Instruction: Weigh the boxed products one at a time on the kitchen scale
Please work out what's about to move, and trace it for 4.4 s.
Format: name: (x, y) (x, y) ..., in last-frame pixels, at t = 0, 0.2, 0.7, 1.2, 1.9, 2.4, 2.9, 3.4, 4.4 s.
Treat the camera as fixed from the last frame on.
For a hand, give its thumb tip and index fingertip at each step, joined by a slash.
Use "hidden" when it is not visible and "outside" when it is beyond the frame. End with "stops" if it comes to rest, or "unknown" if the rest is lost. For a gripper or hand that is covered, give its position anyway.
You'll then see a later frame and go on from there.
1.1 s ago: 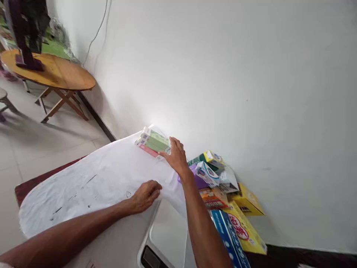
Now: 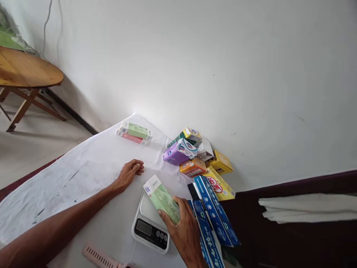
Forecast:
light green and white box: (163, 199) (162, 197) (174, 203) (213, 227) (223, 229) stops
light green and white box: (136, 131) (136, 131) (136, 131) (136, 131) (135, 130) (140, 132) (163, 200) (161, 203) (212, 229)
left hand: (143, 164)/(143, 165) (144, 163)/(143, 165) (147, 165)/(144, 165) (147, 165)/(144, 165) (143, 172)/(146, 170) (143, 172)/(146, 170) (143, 165)/(143, 165) (145, 165)/(143, 164) (146, 166)/(144, 165)
right hand: (162, 208)/(170, 199) (160, 209)/(169, 198) (173, 215)/(182, 203) (211, 239)/(223, 233) (137, 136)/(140, 127) (140, 136)/(145, 131) (162, 210)/(170, 200) (165, 217)/(175, 199) (220, 231)/(242, 226)

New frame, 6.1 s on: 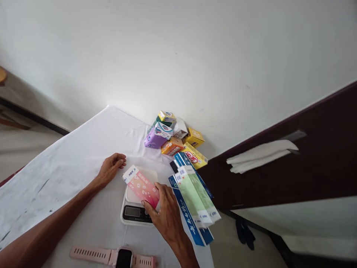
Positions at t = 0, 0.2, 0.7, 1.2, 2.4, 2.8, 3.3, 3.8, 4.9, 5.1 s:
pink and white box: (143, 188) (146, 188) (176, 182) (205, 181) (203, 180) (176, 184) (145, 186) (160, 193) (128, 122) (141, 127)
left hand: (127, 159)/(126, 159) (128, 159)/(126, 158) (130, 159)/(127, 158) (130, 158)/(127, 158) (128, 160)/(127, 160) (127, 160)/(127, 160) (128, 159)/(127, 159) (151, 212)/(160, 178) (122, 125)/(122, 116) (143, 123)/(142, 115)
right hand: (148, 200)/(154, 184) (152, 199)/(165, 178) (178, 194)/(187, 183) (208, 189)/(220, 183) (200, 181)/(210, 179) (176, 192)/(185, 176) (148, 196)/(157, 177) (177, 199)/(171, 188) (181, 198)/(171, 190) (180, 198)/(172, 189)

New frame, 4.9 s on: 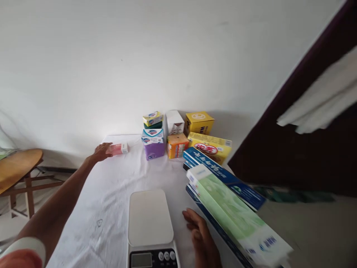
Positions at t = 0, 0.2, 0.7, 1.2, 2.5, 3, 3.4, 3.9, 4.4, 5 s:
light green and white box: (244, 233) (244, 233) (244, 233) (244, 233) (244, 233) (244, 233) (244, 233) (244, 233) (244, 228) (149, 208)
light green and white box: (233, 212) (233, 212) (227, 211) (187, 192) (126, 180) (116, 146) (115, 145) (112, 148) stops
left hand: (114, 154)/(113, 146) (122, 146)/(120, 139) (202, 199)/(233, 190) (173, 206)/(185, 186) (115, 190)/(121, 173) (114, 150)/(113, 144) (113, 150)/(112, 141) (207, 214)/(232, 197) (217, 213)/(239, 207) (134, 227)/(145, 205)

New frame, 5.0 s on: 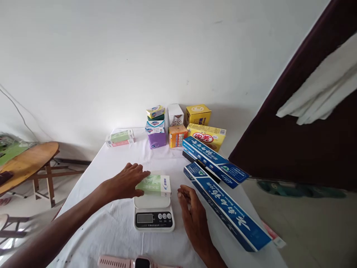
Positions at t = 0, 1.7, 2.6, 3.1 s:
light green and white box: (152, 183) (119, 131) stops
long blue toothpaste box: (226, 206) (226, 206) (197, 177) (179, 185)
left hand: (140, 193)/(149, 178) (120, 134)/(120, 123) (217, 190)/(226, 193) (169, 183)/(175, 170)
right hand: (181, 193)/(179, 188) (178, 192)/(179, 188) (179, 199)/(182, 197) unknown

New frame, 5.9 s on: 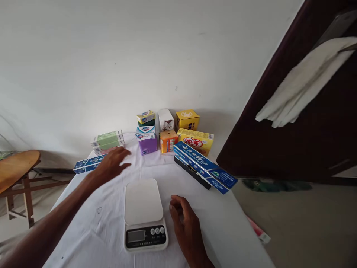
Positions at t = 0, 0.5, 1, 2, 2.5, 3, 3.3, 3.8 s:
long blue toothpaste box: (205, 167) (208, 170) (185, 173) (135, 200) (91, 159) stops
left hand: (128, 165)/(130, 157) (192, 159)/(205, 154) (167, 173)/(172, 164) (130, 214)/(134, 194) (92, 166)/(97, 155) (102, 161)/(105, 148) (173, 175)/(185, 161) (185, 167)/(191, 166)

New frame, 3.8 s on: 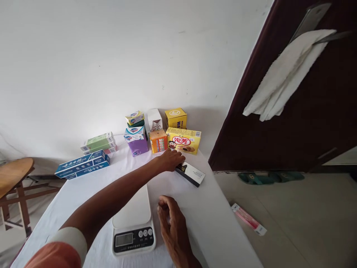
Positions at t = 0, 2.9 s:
long black and silver box: (187, 170) (81, 156)
left hand: (174, 165)/(180, 164) (136, 142)/(134, 126)

